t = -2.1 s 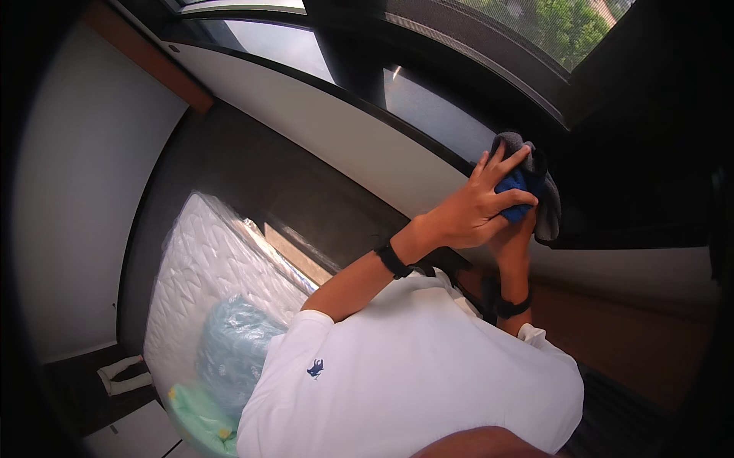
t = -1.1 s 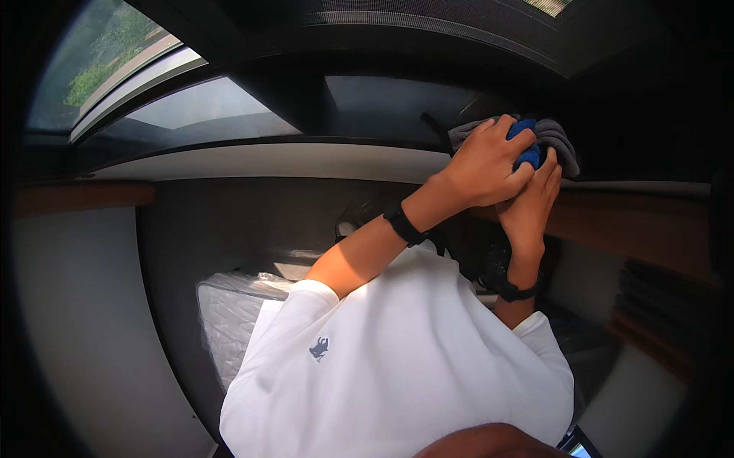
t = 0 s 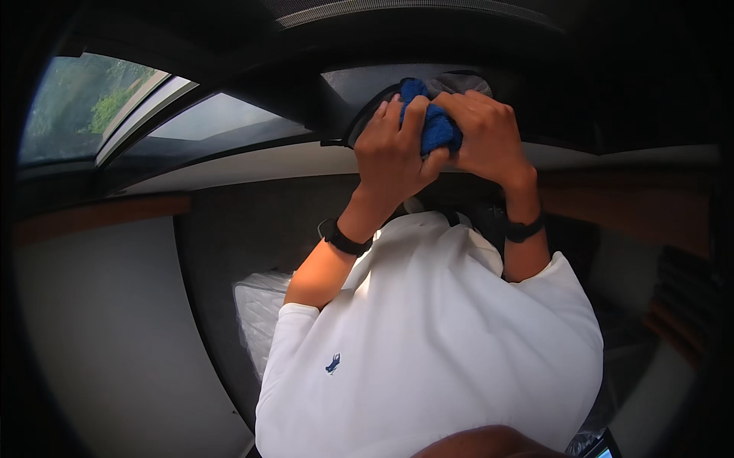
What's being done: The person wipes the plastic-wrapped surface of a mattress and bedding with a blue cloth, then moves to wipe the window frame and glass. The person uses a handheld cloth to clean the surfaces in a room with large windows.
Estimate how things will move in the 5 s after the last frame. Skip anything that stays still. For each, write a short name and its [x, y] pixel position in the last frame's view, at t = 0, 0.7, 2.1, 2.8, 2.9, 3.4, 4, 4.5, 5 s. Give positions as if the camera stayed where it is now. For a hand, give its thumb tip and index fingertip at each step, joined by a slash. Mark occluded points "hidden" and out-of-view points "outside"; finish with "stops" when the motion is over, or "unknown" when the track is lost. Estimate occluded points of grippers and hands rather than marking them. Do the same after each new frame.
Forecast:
blue and gray cleaning cloth: [427, 114] [507, 135] [558, 121] [460, 64] [416, 55] [105, 21] hidden hidden outside
left hand: [431, 139]/[420, 105] [508, 176]/[508, 126] [554, 171]/[560, 112] [452, 222]/[423, 16] [401, 219]/[320, 5] unknown
right hand: [432, 133]/[431, 106] [512, 146]/[515, 107] [558, 143]/[562, 104] [426, 82]/[466, 50] [347, 74]/[381, 29] [87, 106]/[65, 68] unknown

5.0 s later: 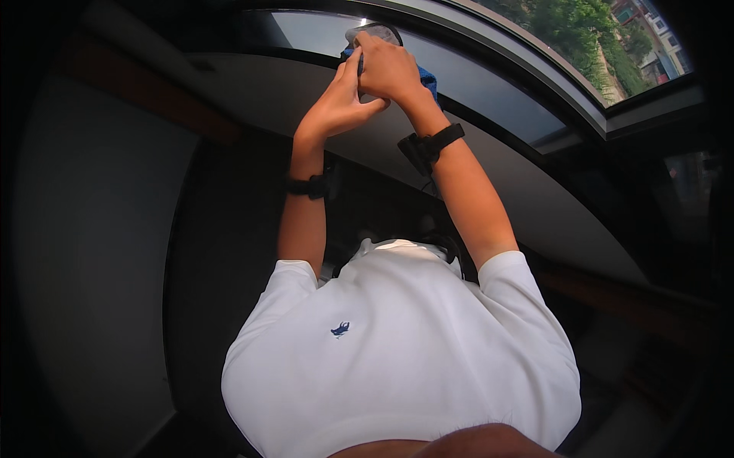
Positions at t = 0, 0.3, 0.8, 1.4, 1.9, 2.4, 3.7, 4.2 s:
blue and gray cleaning cloth: [385, 57] [373, 50] [346, 28] [334, 21] [284, 20] [260, 32] [330, 48] [286, 59]
left hand: [389, 104]/[358, 47] [362, 82]/[342, 41] [335, 55]/[316, 29] [324, 43]/[305, 27] [283, 39]/[263, 29] [254, 48]/[245, 47] [329, 30]/[326, 20] [280, 43]/[275, 25]
right hand: [359, 67]/[362, 45] [340, 51]/[347, 34] [317, 31]/[322, 24] [305, 27]/[307, 19] [276, 30]/[262, 22] [254, 32]/[246, 19] [329, 75]/[337, 55] [306, 101]/[313, 92]

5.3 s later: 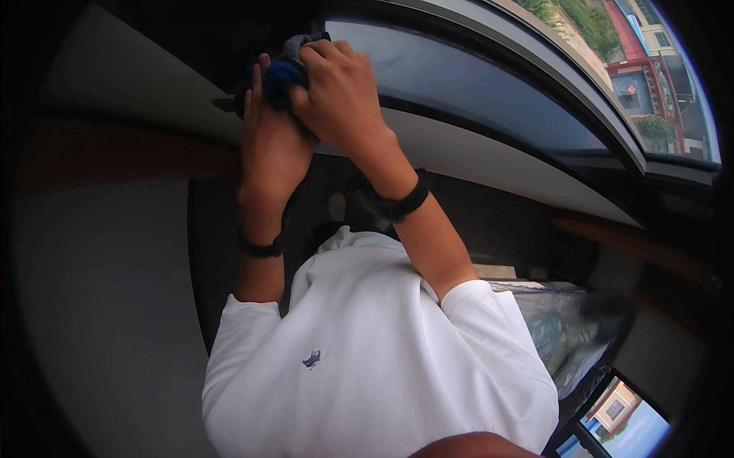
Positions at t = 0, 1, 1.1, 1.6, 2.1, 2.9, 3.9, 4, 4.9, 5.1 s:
blue and gray cleaning cloth: [284, 82] [324, 85] [309, 80] [459, 95] [579, 162] [540, 132] [620, 187] [620, 189] [613, 183] [608, 181]
left hand: [314, 119]/[292, 66] [332, 107]/[337, 89] [320, 104]/[323, 83] [498, 107]/[462, 73] [605, 191]/[590, 156] [567, 153]/[549, 99] [642, 207]/[638, 192] [640, 206]/[636, 190] [634, 184]/[627, 179] [630, 187]/[624, 183]
right hand: [298, 82]/[304, 63] [356, 73]/[351, 60] [337, 70]/[335, 62] [480, 94]/[490, 78] [598, 165]/[606, 159] [538, 133]/[546, 127] [622, 193]/[626, 191] [621, 193]/[627, 195] [615, 182]/[624, 173] [612, 186]/[620, 176]

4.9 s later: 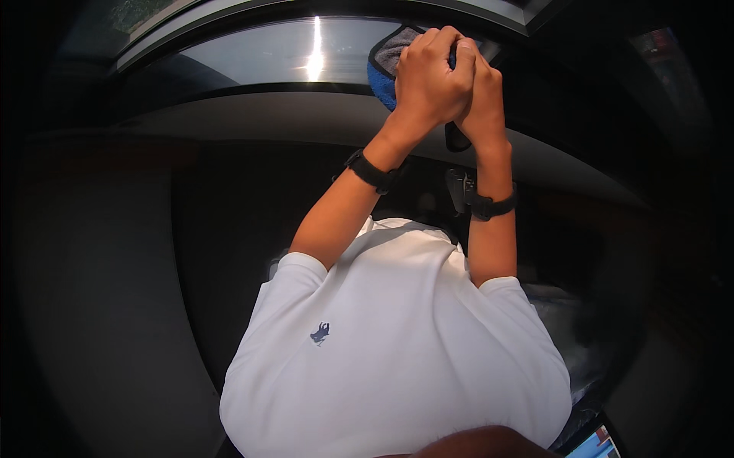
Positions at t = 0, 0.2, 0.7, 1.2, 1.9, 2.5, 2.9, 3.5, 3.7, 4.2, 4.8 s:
blue and gray cleaning cloth: [404, 69] [446, 81] [512, 99] [466, 93] [385, 81] [528, 109] [536, 115] [539, 122] [542, 116] [514, 119] [569, 108]
left hand: [466, 46]/[461, 51] [507, 74]/[499, 74] [556, 108]/[547, 109] [500, 60]/[502, 68] [409, 26]/[410, 49] [568, 105]/[561, 115] [566, 103]/[560, 116] [566, 101]/[560, 103] [569, 105]/[564, 105] [519, 85]/[515, 88] [571, 113]/[556, 88]
right hand: [440, 72]/[449, 43] [477, 92]/[490, 68] [531, 109]/[547, 104] [485, 86]/[491, 83] [410, 81]/[413, 78] [555, 133]/[558, 117] [547, 129]/[557, 111] [544, 124]/[553, 108] [545, 126]/[557, 109] [510, 117]/[515, 101] [581, 108]/[588, 100]

